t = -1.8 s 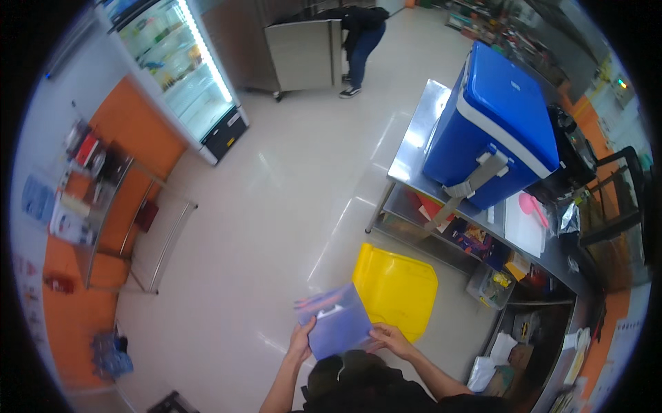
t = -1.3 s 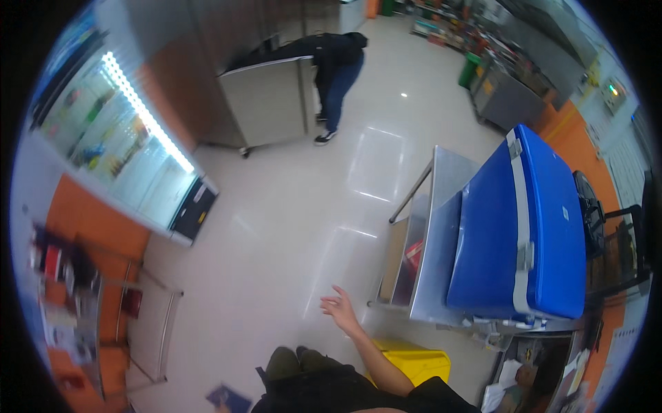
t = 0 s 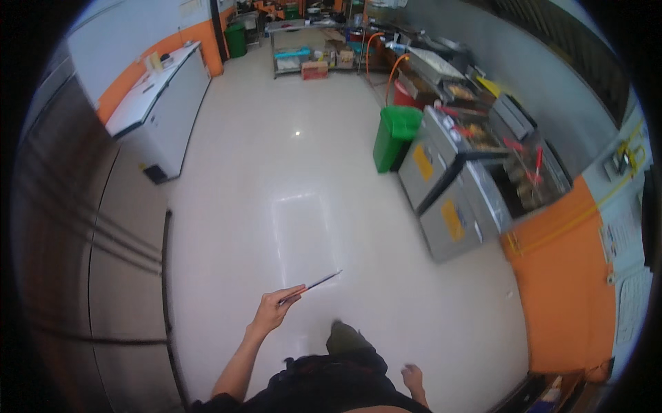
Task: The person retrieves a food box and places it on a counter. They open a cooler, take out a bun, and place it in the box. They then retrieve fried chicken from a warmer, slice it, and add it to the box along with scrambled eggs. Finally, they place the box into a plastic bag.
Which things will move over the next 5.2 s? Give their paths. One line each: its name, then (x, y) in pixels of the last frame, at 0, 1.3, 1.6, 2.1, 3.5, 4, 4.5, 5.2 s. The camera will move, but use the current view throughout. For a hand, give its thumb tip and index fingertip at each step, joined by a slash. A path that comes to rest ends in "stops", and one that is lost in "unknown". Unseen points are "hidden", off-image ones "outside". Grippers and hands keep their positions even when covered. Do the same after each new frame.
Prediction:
blue and orange cardboard food box: (310, 286) (277, 60) (285, 40) (294, 32) stops
blue and orange cardboard food box: (310, 286) (276, 61) (285, 42) (286, 31) stops
left hand: (295, 301)/(298, 292) (277, 44)/(278, 49) (285, 31)/(283, 32) (299, 24)/(296, 21) (308, 20)/(308, 22) stops
right hand: (403, 370)/(408, 364) (334, 48)/(335, 50) (322, 34)/(323, 36) (309, 25)/(310, 26) stops

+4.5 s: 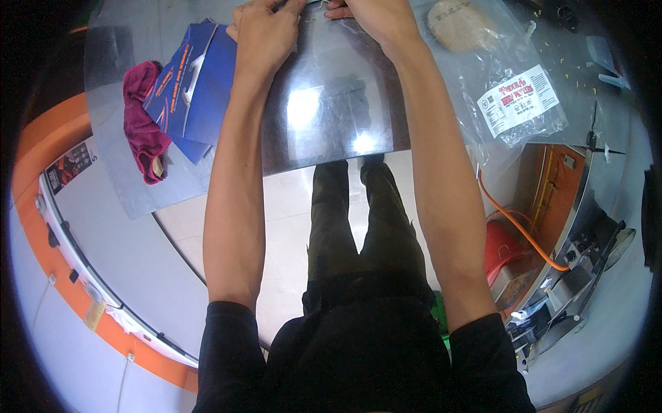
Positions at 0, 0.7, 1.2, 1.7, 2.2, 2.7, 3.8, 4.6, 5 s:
right hand: (327, 12)/(328, 1) (331, 14)/(332, 3) (332, 16)/(334, 6) (332, 16)/(334, 7) (331, 16)/(334, 8) (331, 15)/(336, 8) (331, 15)/(338, 9) (325, 5)/outside outside

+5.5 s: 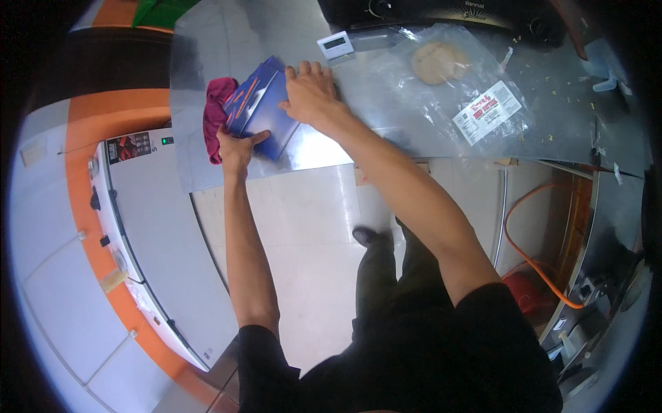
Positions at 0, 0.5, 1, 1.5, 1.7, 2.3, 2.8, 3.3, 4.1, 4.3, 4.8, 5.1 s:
blue and orange cardboard food box: (263, 108) (190, 229) (223, 389) (308, 395) (340, 384) outside (329, 406) outside outside outside outside outside
blue and orange cardboard food box: (246, 105) (189, 219) (235, 389) (307, 395) (340, 384) outside (329, 406) outside outside outside outside outside
left hand: (268, 132)/(232, 119) (207, 228)/(206, 205) (237, 392)/(236, 382) (312, 388)/(316, 388) (338, 375)/(346, 375) (299, 411)/(300, 411) (331, 402)/(332, 400) outside outside outside outside outside
right hand: (283, 100)/(292, 72) (224, 205)/(211, 164) (230, 368)/(222, 359) (270, 383)/(269, 378) (273, 388)/(276, 385) (274, 402)/(275, 401) outside outside outside outside outside outside

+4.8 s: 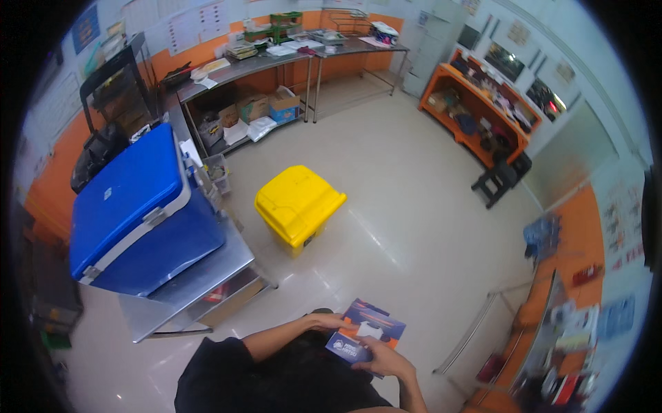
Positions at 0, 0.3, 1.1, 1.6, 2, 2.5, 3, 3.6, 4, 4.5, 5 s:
blue and orange cardboard food box: (363, 335) (401, 245) (378, 112) (322, 80) (289, 73) (258, 62) (257, 55) stops
blue and orange cardboard food box: (369, 317) (398, 247) (363, 126) (299, 92) (269, 66) (238, 71) (242, 65) (239, 66) (240, 64) (247, 68) (243, 71)
left hand: (355, 330)/(355, 332) (391, 250)/(390, 260) (370, 129)/(370, 131) (310, 90)/(304, 90) (276, 64)/(270, 60) (242, 67)/(239, 70) (232, 63)/(240, 67) (230, 66)/(230, 77) (233, 66)/(232, 74) (228, 66)/(228, 65) (221, 69)/(221, 70)
right hand: (351, 368)/(354, 343) (403, 269)/(398, 255) (392, 121)/(383, 121) (327, 79)/(328, 78) (295, 69)/(295, 69) (266, 56)/(268, 60) (244, 57)/(239, 55) (233, 60)/(230, 61) (232, 61)/(228, 63) (250, 59)/(252, 60) (248, 60)/(251, 61)

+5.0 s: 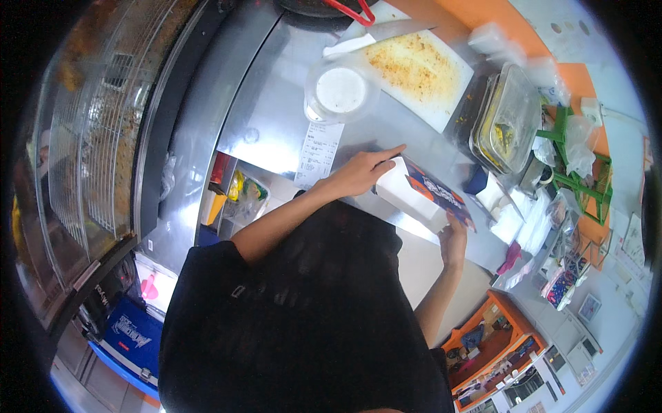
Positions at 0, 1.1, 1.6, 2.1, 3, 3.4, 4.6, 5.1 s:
blue and orange cardboard food box: (422, 196) (455, 188) stops
blue cooler's hinged lid: (116, 369) (116, 369) (116, 369) (128, 376) (144, 409) (139, 412) stops
white paper-wrapped bun: hidden hidden hidden hidden (123, 349) (125, 308) outside hidden
left hand: (392, 165)/(400, 147) (247, 295)/(236, 284) (128, 355)/(113, 360) (147, 366)/(128, 356) outside unknown
right hand: (451, 213)/(458, 203) (459, 162)/(475, 157) (251, 238)/(247, 221) (166, 339)/(152, 332) (119, 353)/(118, 354) (129, 314)/(121, 310) (121, 362)/(120, 352) (128, 324)/(119, 305)

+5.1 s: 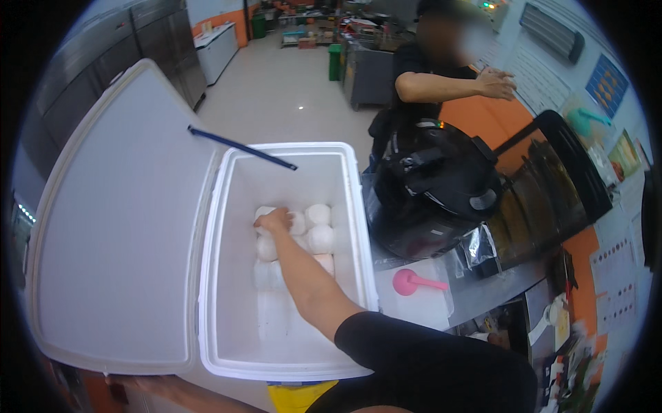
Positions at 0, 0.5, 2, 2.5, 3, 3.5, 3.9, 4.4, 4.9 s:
blue cooler's hinged lid: (119, 227) (148, 176) hidden (295, 253) stops
white paper-wrapped bun: hidden hidden (531, 352) (538, 358) (549, 380) (535, 405) (531, 407) (526, 399) hidden
white paper-wrapped bun: (266, 218) (204, 330) (551, 376) (539, 371) (547, 368) stops
left hand: (102, 372)/(91, 358) (113, 332)/(96, 318) (540, 349)/(538, 351) (548, 358)/(544, 360) (561, 377)/(559, 369) (545, 395)/(546, 389) (536, 395)/(536, 391) (535, 394)/(536, 390) (540, 389)/(539, 384)
right hand: (259, 223)/(289, 210) (241, 360)/(185, 271) (552, 376)/(552, 375) (544, 366)/(540, 366) (556, 383)/(552, 379) (546, 402)/(542, 400) (541, 404)/(537, 401) (536, 395)/(534, 394) (535, 394)/(539, 396)

